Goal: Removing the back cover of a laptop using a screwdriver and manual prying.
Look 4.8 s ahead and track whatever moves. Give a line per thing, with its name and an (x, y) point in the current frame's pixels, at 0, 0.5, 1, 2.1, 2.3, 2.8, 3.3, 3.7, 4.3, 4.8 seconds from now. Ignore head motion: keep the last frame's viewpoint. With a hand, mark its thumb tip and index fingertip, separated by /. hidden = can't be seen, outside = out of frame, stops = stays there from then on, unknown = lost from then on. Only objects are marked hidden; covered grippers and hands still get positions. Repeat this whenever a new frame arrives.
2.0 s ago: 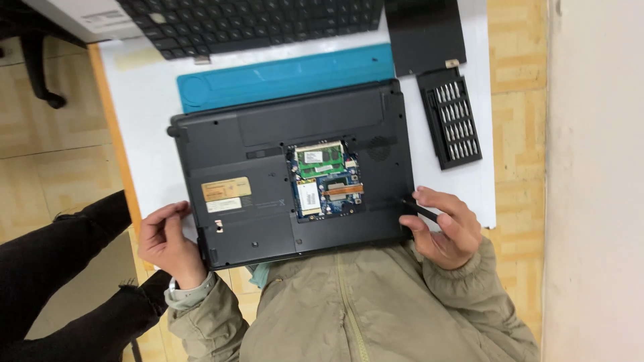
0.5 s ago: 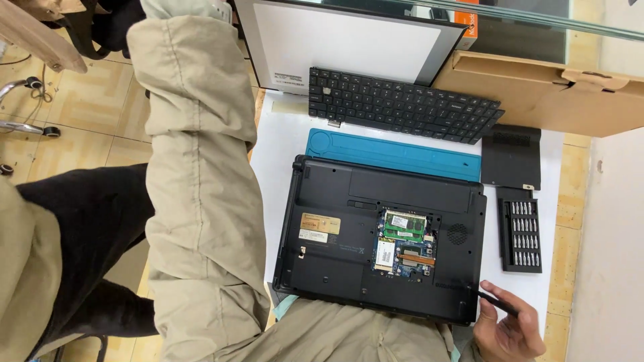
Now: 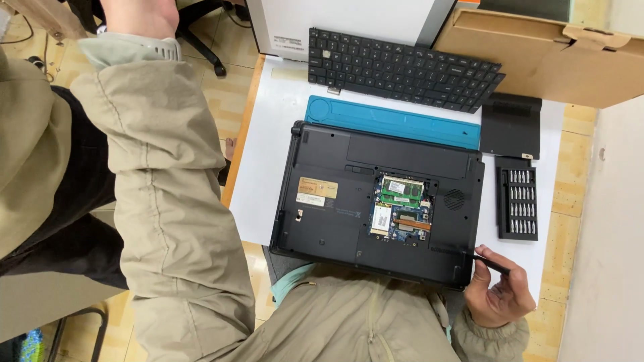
black precision screwdriver: (492, 264) (492, 263) (490, 263) (477, 261) (477, 261) (475, 261) (476, 260) (476, 261) (484, 256) (491, 254)
folded white paper: hidden hidden hidden (296, 342) (293, 352) outside (290, 330) hidden hidden hidden
silver screwdriver bit: (471, 255) (470, 254) (469, 256) (458, 252) (458, 253) (457, 253) (458, 251) (460, 252) (462, 248) (464, 244)
left hand: (233, 52)/(223, 40) (206, 20)/(184, 4) unknown
right hand: (479, 259)/(520, 273) (485, 258)/(518, 272) (483, 258)/(514, 271) (472, 257)/(495, 267) (471, 257)/(492, 269) (469, 257)/(492, 268) (470, 258)/(495, 268) (469, 258)/(492, 269) (471, 252)/(510, 263) (479, 255)/(516, 255)

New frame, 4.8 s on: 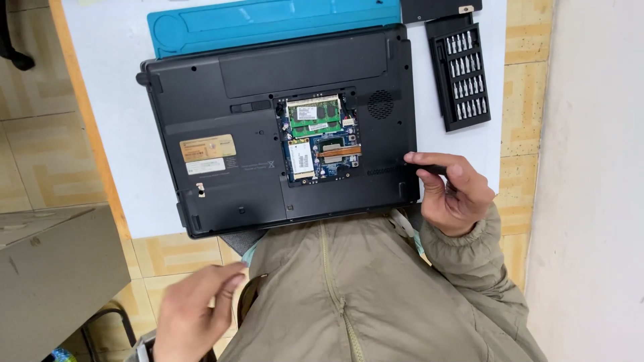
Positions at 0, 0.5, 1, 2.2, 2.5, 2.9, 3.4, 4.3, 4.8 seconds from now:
black precision screwdriver: (434, 169) (429, 170) (430, 170) (434, 169) (443, 171) (458, 167) (462, 178) (500, 108) (496, 116)
silver screwdriver bit: (402, 165) (404, 160) hidden (405, 155) (410, 155) (415, 156) (397, 177) (439, 119) (439, 126)
left hand: (241, 279)/(245, 272) (252, 184)/(246, 178) (201, 177)/(188, 169) (201, 177)/(194, 171) (200, 176)/(194, 171) (201, 176)/(194, 170) (392, 192)/(387, 162) (397, 160)/(404, 154) (388, 157)/(384, 166)
right hand: (424, 170)/(458, 167) (412, 172)/(455, 168) (423, 171)/(452, 167) (420, 171)/(458, 167) (425, 172)/(475, 170) (438, 170)/(497, 169) (442, 184)/(518, 172) (490, 103)/(557, 101) (486, 112)/(552, 107)

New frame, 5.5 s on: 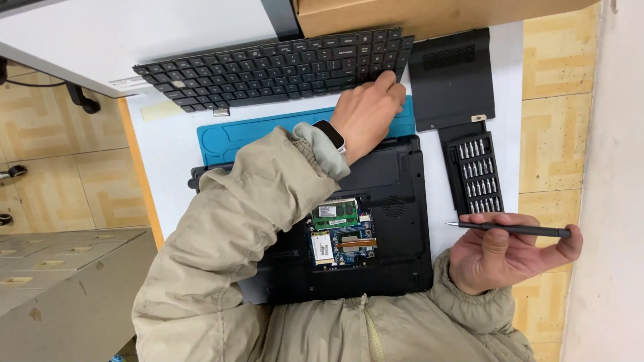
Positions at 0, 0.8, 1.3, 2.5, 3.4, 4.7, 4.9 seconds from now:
black precision screwdriver: (513, 229) (476, 236) (466, 236) (432, 243) (446, 239) (438, 232) (436, 229)
black laptop: (320, 221) (320, 221) (325, 214) (322, 207) (323, 211) (313, 216) (313, 217)
silver screwdriver bit: (452, 224) (431, 227) (429, 223) hidden hidden hidden (415, 221)
left hand: (384, 105)/(390, 106) (194, 276)/(185, 264) (213, 261)/(206, 249) (228, 252)/(215, 241) stops
right hand: (503, 223)/(570, 232) (452, 225)/(515, 244) (447, 231)/(505, 246) (443, 257)/(421, 227) (426, 233)/(452, 246) (427, 230)/(427, 226) (430, 232)/(444, 229)

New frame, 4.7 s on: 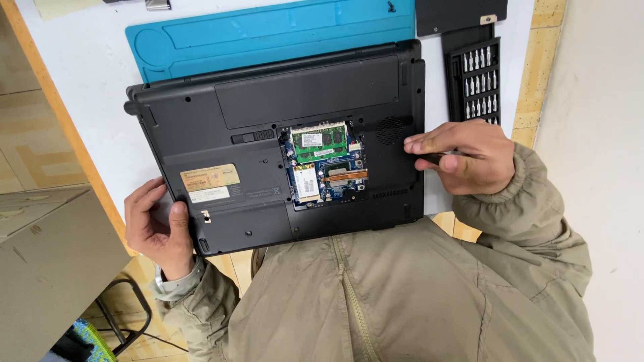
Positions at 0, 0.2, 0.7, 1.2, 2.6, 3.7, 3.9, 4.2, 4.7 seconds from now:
black precision screwdriver: (433, 158) (430, 155) (437, 166) (460, 174) (422, 160) (432, 166) (428, 172) (426, 167) (430, 167)
black laptop: (285, 149) (286, 150) (287, 145) (283, 142) (270, 144) (276, 164) (277, 174) (277, 182) (276, 182)
left hand: (181, 198)/(163, 187) (182, 201)/(165, 190) (184, 202)/(167, 191) (184, 200)/(166, 187) (177, 199)/(164, 187) (177, 201)/(160, 189) (172, 204)/(156, 191) stops
right hand: (420, 158)/(422, 151) (420, 161)/(443, 153) (437, 170)/(437, 159) (502, 192)/(449, 176) (469, 186)/(428, 196) (417, 164)/(451, 175) (413, 166)/(435, 176) (409, 149)/(453, 177) (410, 153)/(455, 175)

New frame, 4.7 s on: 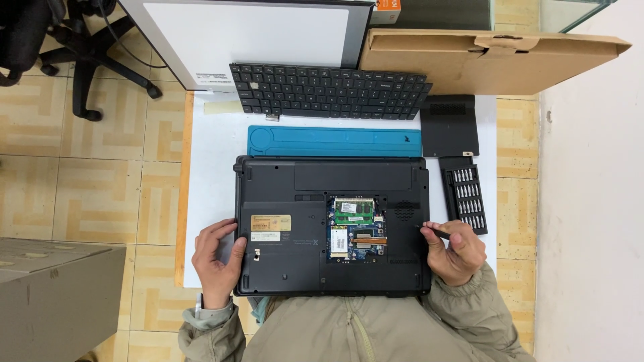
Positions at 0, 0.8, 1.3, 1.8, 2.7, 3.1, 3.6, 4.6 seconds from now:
black precision screwdriver: (440, 233) (449, 228) (505, 248) (468, 232) (468, 242) (466, 244) (459, 241) (480, 251)
black laptop: (332, 226) (324, 219) (318, 228) (316, 225) (337, 215) (335, 216) (332, 215) (337, 216)
silver screwdriver bit: hidden hidden (456, 230) (452, 251) (454, 273) (456, 274) (449, 270) (446, 253)
left hand: (242, 238)/(235, 226) (250, 235)/(239, 226) (249, 240)/(238, 232) (259, 227)/(237, 218) (261, 218)/(243, 210) (261, 219)/(240, 210) (256, 221)/(237, 213) (452, 260)/(441, 249)
right hand: (424, 227)/(457, 233) (445, 230)/(440, 227) (489, 250)/(543, 256) (463, 232)/(479, 214) (474, 232)/(476, 213) (470, 234)/(472, 214) (462, 231)/(465, 213) (481, 254)/(515, 240)

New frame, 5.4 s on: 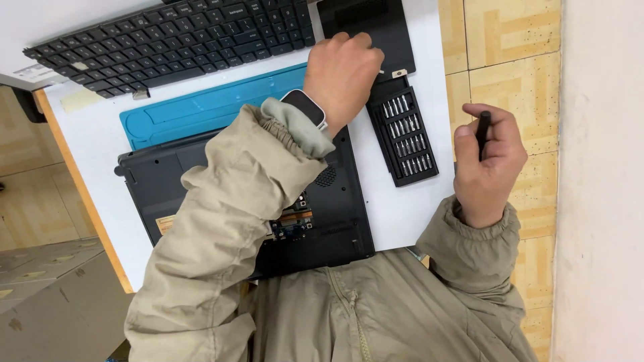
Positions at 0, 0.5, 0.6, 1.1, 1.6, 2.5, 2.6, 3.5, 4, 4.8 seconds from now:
black precision screwdriver: (483, 131) (453, 131) (453, 130) (425, 120) (431, 89) (317, 312) (315, 314) (328, 295) (331, 293) (327, 285)
silver screwdriver bit: (381, 71) (293, 75) stops
left hand: (345, 71)/(359, 78) (277, 77)/(285, 77) (279, 83)/(288, 79) (254, 107)/(255, 94) (134, 259)/(135, 255) (311, 292)/(314, 282) (312, 287)/(312, 277) (300, 274)/(308, 266) (301, 280)/(308, 270) (308, 286)/(309, 274)
right hand: (467, 127)/(467, 110) (439, 122)/(434, 114) (436, 122)/(430, 113) (413, 113)/(415, 99) (415, 94)/(429, 102) (304, 289)/(298, 291) (298, 292)/(295, 291) (341, 315)/(323, 295) (346, 312)/(328, 295) (325, 296)/(325, 270)

